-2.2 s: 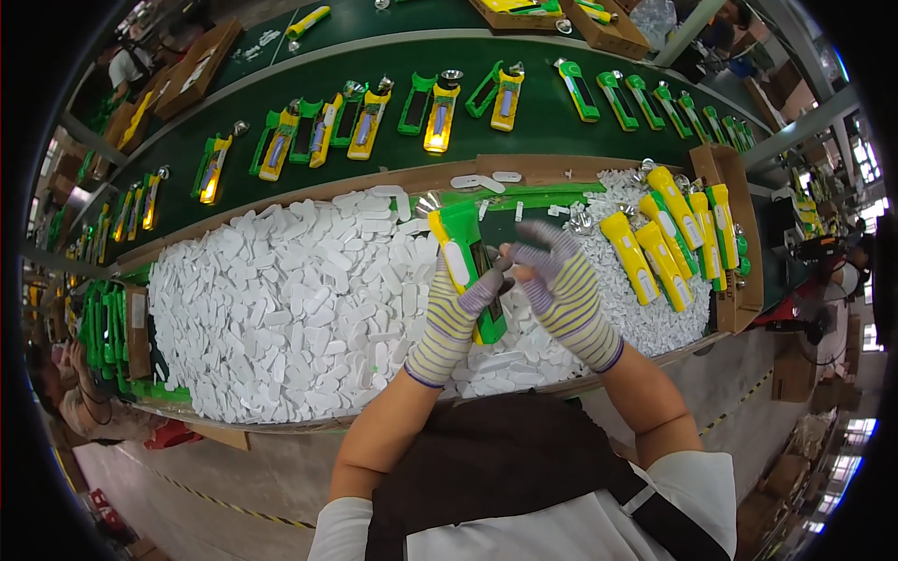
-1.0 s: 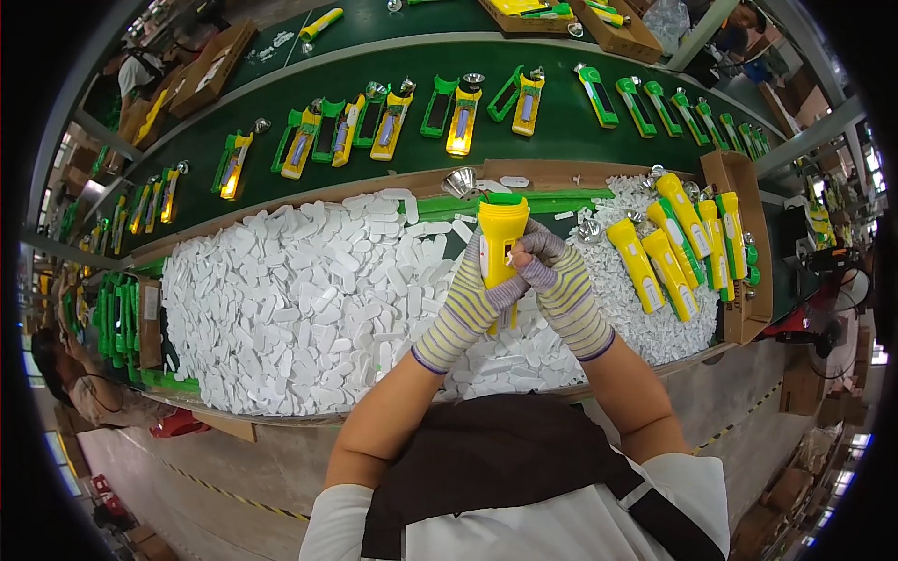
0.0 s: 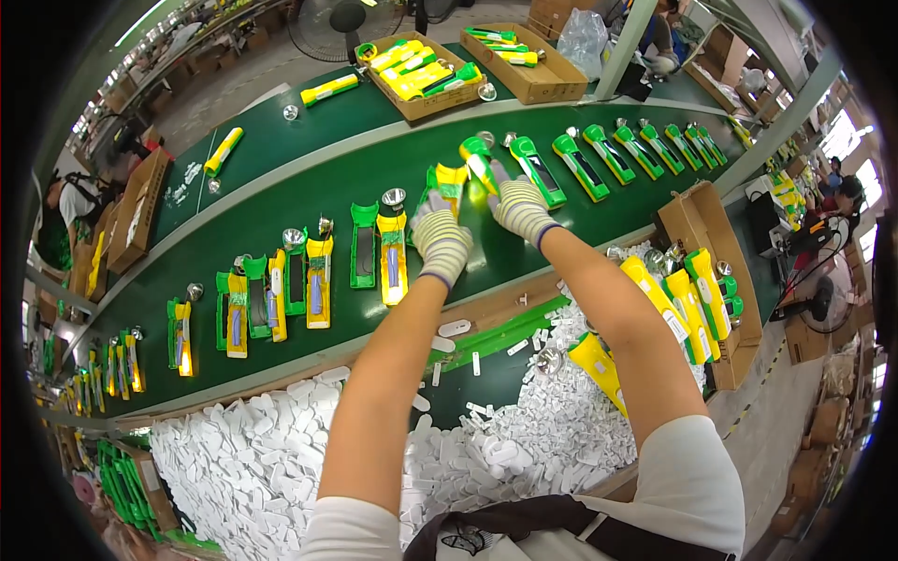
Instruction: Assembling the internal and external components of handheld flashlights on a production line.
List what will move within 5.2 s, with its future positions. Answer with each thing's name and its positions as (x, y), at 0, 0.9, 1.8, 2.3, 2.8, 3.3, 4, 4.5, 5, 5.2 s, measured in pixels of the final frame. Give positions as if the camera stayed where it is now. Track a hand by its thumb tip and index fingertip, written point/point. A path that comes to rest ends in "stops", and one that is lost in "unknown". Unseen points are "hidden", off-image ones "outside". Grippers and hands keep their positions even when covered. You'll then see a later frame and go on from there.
yellow and green flashlight: (481, 165) (526, 190) stops
yellow and green flashlight: (443, 194) (413, 509) (388, 497) (402, 515) (407, 480) (394, 471) (468, 501) (411, 480) (434, 473) (453, 470)
white oval plastic cover: hidden hidden (388, 489) (393, 502) hidden hidden (488, 488) (424, 440) (435, 447) (440, 450)
left hand: (459, 231)/(431, 192) (406, 478)/(435, 460) (419, 482)/(406, 444) (427, 504)/(426, 465) (391, 470)/(414, 438) (369, 463)/(407, 429) (517, 499)/(492, 434) (420, 472)/(442, 441) (467, 462)/(445, 430) (487, 467)/(457, 418)
right hand: (494, 200)/(498, 165) (421, 540)/(426, 502) (414, 485)/(392, 484) (426, 492)/(395, 501) (452, 484)/(459, 443) (443, 496)/(437, 456) (508, 419)/(470, 430) (501, 435)/(495, 421) (519, 423)/(513, 415) (499, 450)/(493, 440)

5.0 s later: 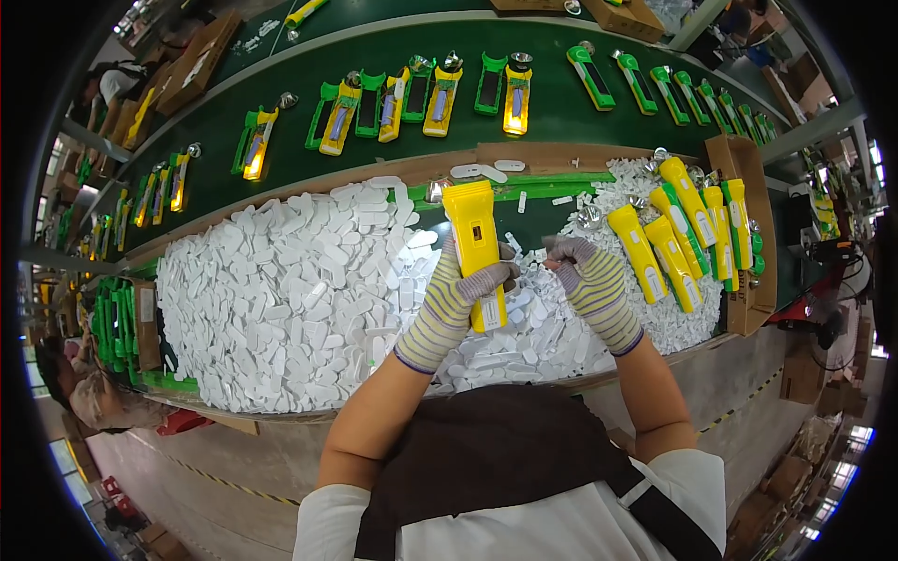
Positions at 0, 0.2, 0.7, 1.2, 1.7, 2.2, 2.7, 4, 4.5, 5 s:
yellow and green flashlight: (477, 255) (494, 257) (506, 253) (506, 247) (514, 105) (521, 75) (564, 71) stops
yellow and green flashlight: (508, 95) (508, 95) (508, 95) (508, 95) (535, 100) (582, 108) (412, 257) (457, 255) (495, 313) (452, 260)
white oval plastic cover: (478, 244) (481, 249) (487, 263) (486, 254) (521, 86) hidden hidden hidden hidden hidden
left hand: (506, 267)/(489, 235) (523, 280)/(503, 227) (528, 298)/(509, 224) (525, 286)/(500, 218) (525, 107)/(497, 66) (554, 88)/(560, 91) (401, 247)/(440, 237) (487, 282)/(453, 227) (481, 312)/(511, 304) (427, 244)/(457, 229)
right hand: (555, 262)/(551, 253) (540, 261)/(535, 251) (517, 259)/(532, 222) (510, 249)/(516, 201) (517, 99)/(557, 76) (584, 122)/(612, 71) (430, 321)/(433, 293) (456, 272)/(444, 201) (533, 196)/(493, 172) (491, 312)/(496, 267)

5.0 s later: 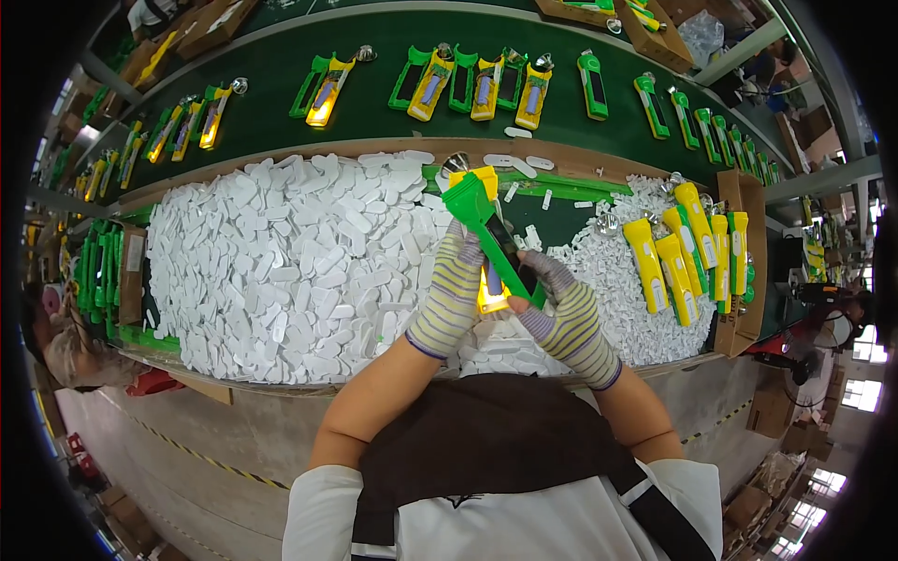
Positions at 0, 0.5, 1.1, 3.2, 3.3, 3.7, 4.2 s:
yellow and green flashlight: (488, 241) (510, 258) (446, 251) (584, 59) (586, 64) (508, 37) (532, 53)
yellow and green flashlight: (526, 95) (526, 95) (526, 95) (639, 82) (647, 83) (665, 108) (555, 180)
white oval plastic cover: (499, 251) (503, 250) (446, 231) hidden hidden hidden hidden
left hand: (472, 221)/(495, 212) (547, 280)/(531, 237) (436, 255)/(453, 230) (601, 100)/(593, 60) (601, 99)/(593, 63) (522, 70)/(520, 42) (525, 167)/(557, 161)
right hand: (518, 297)/(529, 255) (570, 250)/(563, 224) (523, 249)/(526, 239) (632, 93)/(657, 57) (644, 94)/(667, 56) (660, 133)/(687, 79) (556, 197)/(593, 115)

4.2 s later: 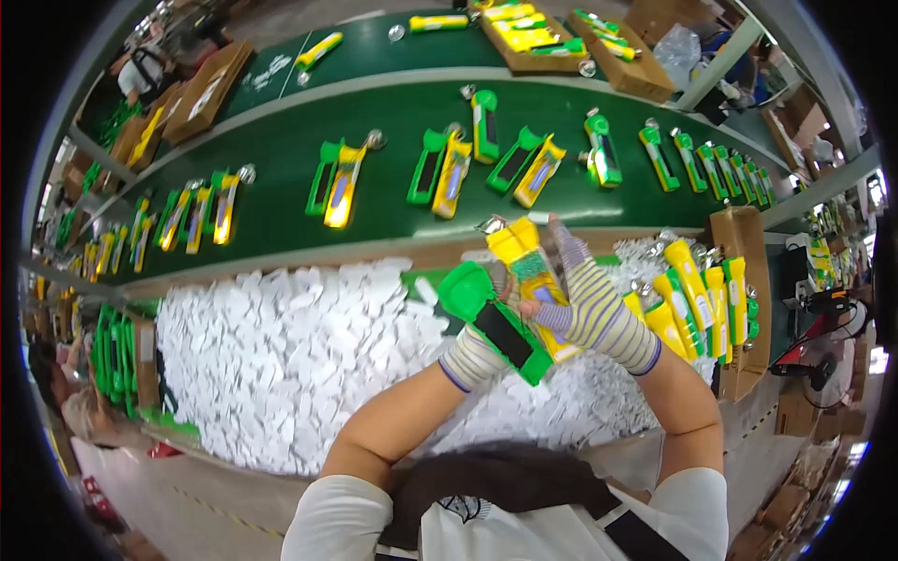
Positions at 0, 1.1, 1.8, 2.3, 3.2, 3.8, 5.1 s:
yellow and green flashlight: (519, 302) (408, 341) (458, 397) (446, 398) (436, 388) (492, 369) (471, 379)
white oval plastic cover: hidden (531, 220) (472, 375) (460, 369) (441, 358) (493, 337) (463, 352)
left hand: (498, 271)/(532, 255) (420, 323)/(438, 314) (493, 374)/(467, 312) (438, 354)/(469, 337) (461, 370)/(457, 334) (467, 356)/(496, 337) (502, 373)/(472, 308)
right hand: (525, 312)/(558, 214) (539, 223)/(537, 215) (476, 367)/(469, 286) (503, 390)/(517, 360) (481, 409)/(481, 371) (595, 255)/(579, 244) (491, 354)/(492, 344)

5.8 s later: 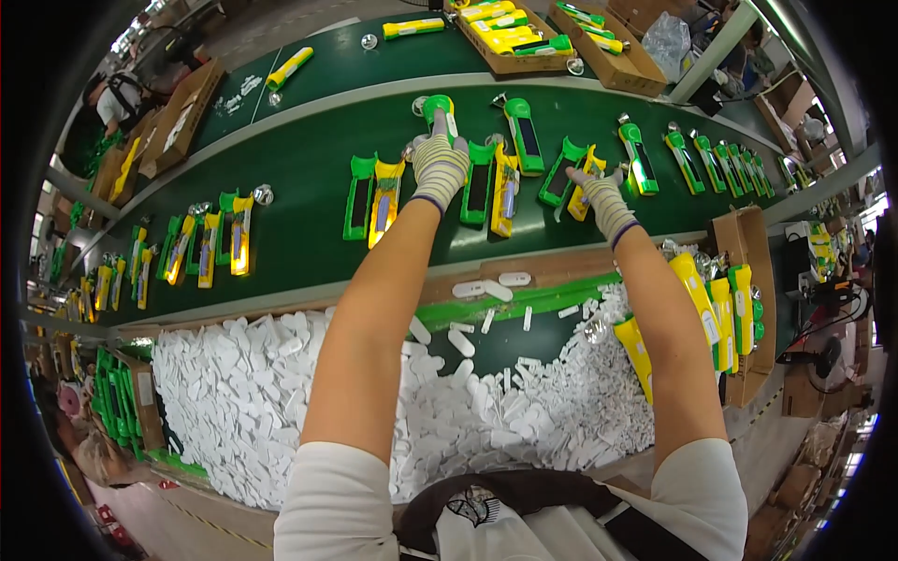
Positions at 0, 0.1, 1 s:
yellow and green flashlight: (441, 129) (426, 142) (432, 186)
yellow and green flashlight: (577, 181) (559, 177) (404, 467)
left hand: (461, 145)/(437, 111) (443, 163)/(426, 131) (393, 418)/(443, 396)
right hand: (567, 168)/(617, 169) (545, 183)/(599, 165) (422, 500)/(426, 465)

